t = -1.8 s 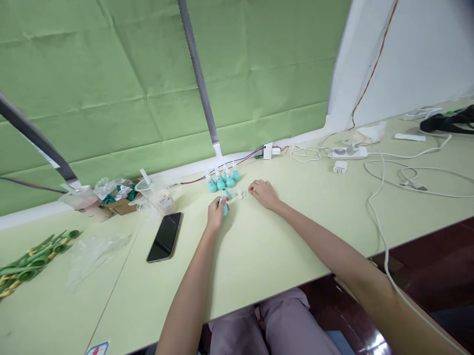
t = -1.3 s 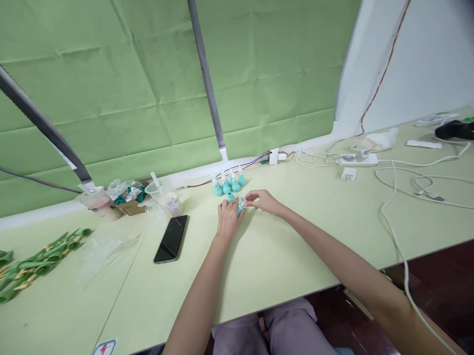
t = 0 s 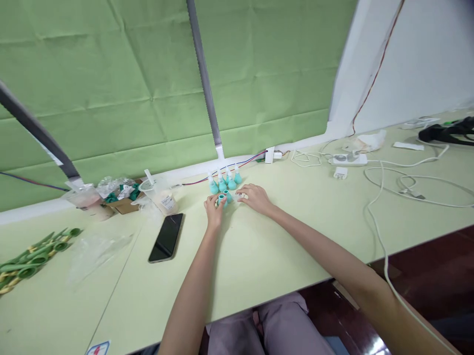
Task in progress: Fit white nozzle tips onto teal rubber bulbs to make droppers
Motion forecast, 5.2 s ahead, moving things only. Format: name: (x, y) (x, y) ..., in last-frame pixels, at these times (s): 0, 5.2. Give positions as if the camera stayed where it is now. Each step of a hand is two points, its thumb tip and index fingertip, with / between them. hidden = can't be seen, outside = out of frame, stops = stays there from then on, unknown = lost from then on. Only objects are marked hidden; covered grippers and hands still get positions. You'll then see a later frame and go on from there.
teal rubber bulb: (238, 178) (276, 184)
white nozzle tip: (236, 169) (288, 181)
right hand: (239, 200)/(236, 196) (287, 179)/(287, 178)

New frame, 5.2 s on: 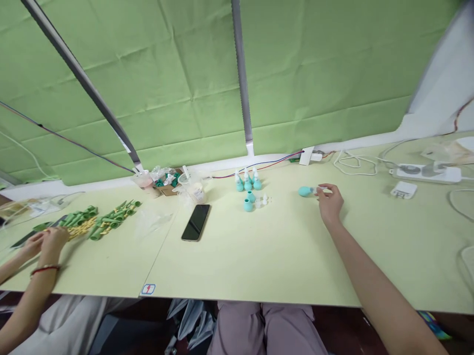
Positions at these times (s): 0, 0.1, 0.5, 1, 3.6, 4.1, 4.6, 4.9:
teal rubber bulb: (304, 191) (304, 191) (304, 189) (303, 190) (295, 194) (294, 192) (272, 185) (233, 220)
white nozzle tip: (318, 190) (319, 190) (318, 188) (316, 187) (302, 196) (294, 193) (285, 190) (243, 217)
right hand: (318, 188)/(320, 187) (319, 188)/(319, 186) (316, 186)/(317, 184) (315, 183)/(314, 183) (299, 196)/(297, 192) (300, 196)/(296, 190) (287, 196)/(283, 191) (244, 219)/(243, 215)

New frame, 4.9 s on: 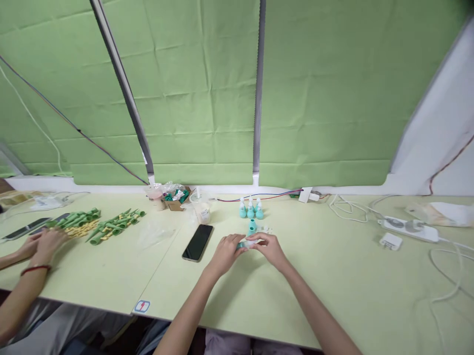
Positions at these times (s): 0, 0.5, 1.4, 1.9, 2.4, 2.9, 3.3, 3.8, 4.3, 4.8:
teal rubber bulb: (241, 245) (226, 221) (230, 224) stops
white nozzle tip: (251, 243) (280, 231) (263, 235) (262, 239) (261, 240) (261, 244) stops
left hand: (248, 253)/(248, 239) (229, 221)/(229, 221) (261, 240)/(263, 235) (260, 242)/(262, 238) (259, 242)/(261, 239) (259, 246)/(259, 245) stops
right hand: (252, 244)/(251, 241) (275, 231)/(276, 226) (264, 236)/(268, 236) (262, 239)/(262, 238) (262, 240)/(261, 237) (260, 244)/(261, 243) (260, 243)/(260, 240) (261, 242)/(262, 241) (266, 238)/(265, 235) (271, 233)/(272, 234)

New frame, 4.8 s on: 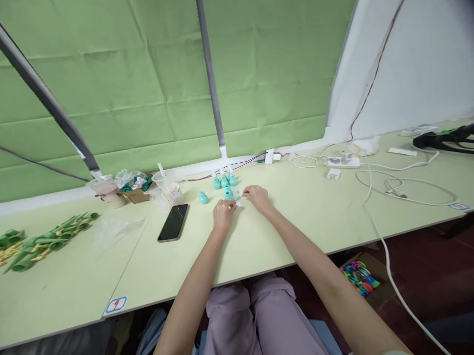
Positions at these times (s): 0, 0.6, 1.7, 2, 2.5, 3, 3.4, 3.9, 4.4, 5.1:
teal rubber bulb: (204, 198) (204, 198) (204, 198) (204, 198) (203, 198) (221, 198) (227, 199) (231, 207) stops
white nozzle tip: (237, 204) (238, 205) (239, 201) (243, 194) (242, 194) (239, 194) (238, 196) (232, 194) stops
left hand: (236, 206)/(236, 204) (237, 207)/(238, 205) (235, 202)/(235, 203) (217, 197)/(213, 190) (208, 198)/(197, 191) (224, 197)/(223, 193) (233, 199)/(231, 198) (228, 193)/(230, 200) (234, 195)/(234, 202) (232, 194)/(232, 201)
right hand: (244, 193)/(245, 194) (249, 195)/(246, 193) (236, 206)/(234, 202) (243, 196)/(242, 194) (243, 196)/(241, 191) (237, 194)/(233, 188) (234, 196)/(231, 195) (237, 194)/(234, 195) (240, 198)/(236, 197) (238, 199)/(236, 199)

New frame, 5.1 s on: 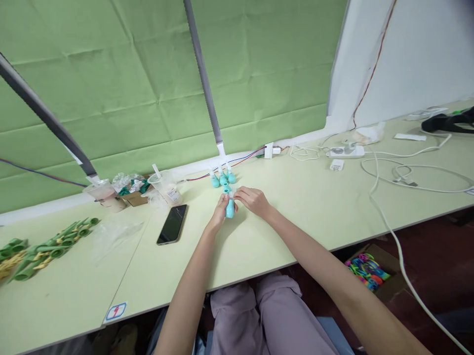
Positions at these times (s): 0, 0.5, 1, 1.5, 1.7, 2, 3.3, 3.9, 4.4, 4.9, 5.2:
teal rubber bulb: (230, 210) (231, 211) (230, 209) (228, 210) (229, 211) (229, 209) (231, 204) (228, 197) (204, 195) (228, 205) (227, 204)
white nozzle tip: (232, 195) (233, 195) (234, 195) (234, 195) (233, 196) (233, 195) hidden hidden (240, 193) (238, 195) (244, 196)
left hand: (229, 193)/(231, 200) (232, 194)/(231, 200) (231, 195)/(231, 201) (230, 194)/(229, 201) (231, 195)/(229, 201) (230, 194)/(230, 200) (236, 205)/(235, 197) (232, 199)/(228, 202) (208, 193)/(206, 191) (229, 202)/(228, 198) (230, 203)/(227, 198)
right hand: (236, 198)/(235, 198) (235, 196)/(234, 197) (239, 190)/(237, 193) (234, 197)/(234, 197) (235, 196)/(234, 197) (235, 192)/(235, 194) (236, 196)/(233, 194) (233, 194)/(228, 194) (237, 195)/(237, 193) (234, 197)/(233, 191) (242, 197)/(243, 191)

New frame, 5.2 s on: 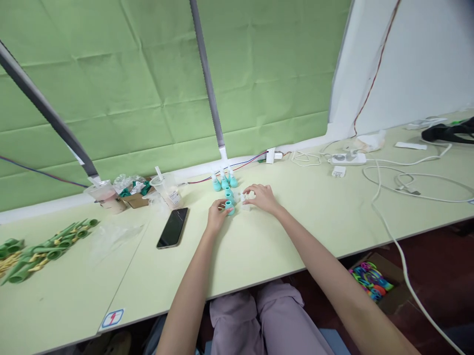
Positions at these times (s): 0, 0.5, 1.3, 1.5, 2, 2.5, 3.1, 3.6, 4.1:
white nozzle tip: (247, 200) (244, 202) (239, 203) (239, 203) (241, 204) (243, 209) (242, 206) (240, 202) (240, 201)
right hand: (244, 201)/(245, 195) (246, 204)/(243, 202) (242, 204)/(234, 204) (239, 207)/(235, 203) (240, 207)/(239, 204) (242, 218)/(239, 212) (243, 211)/(240, 208) (241, 203)/(236, 201) (241, 204)/(235, 198)

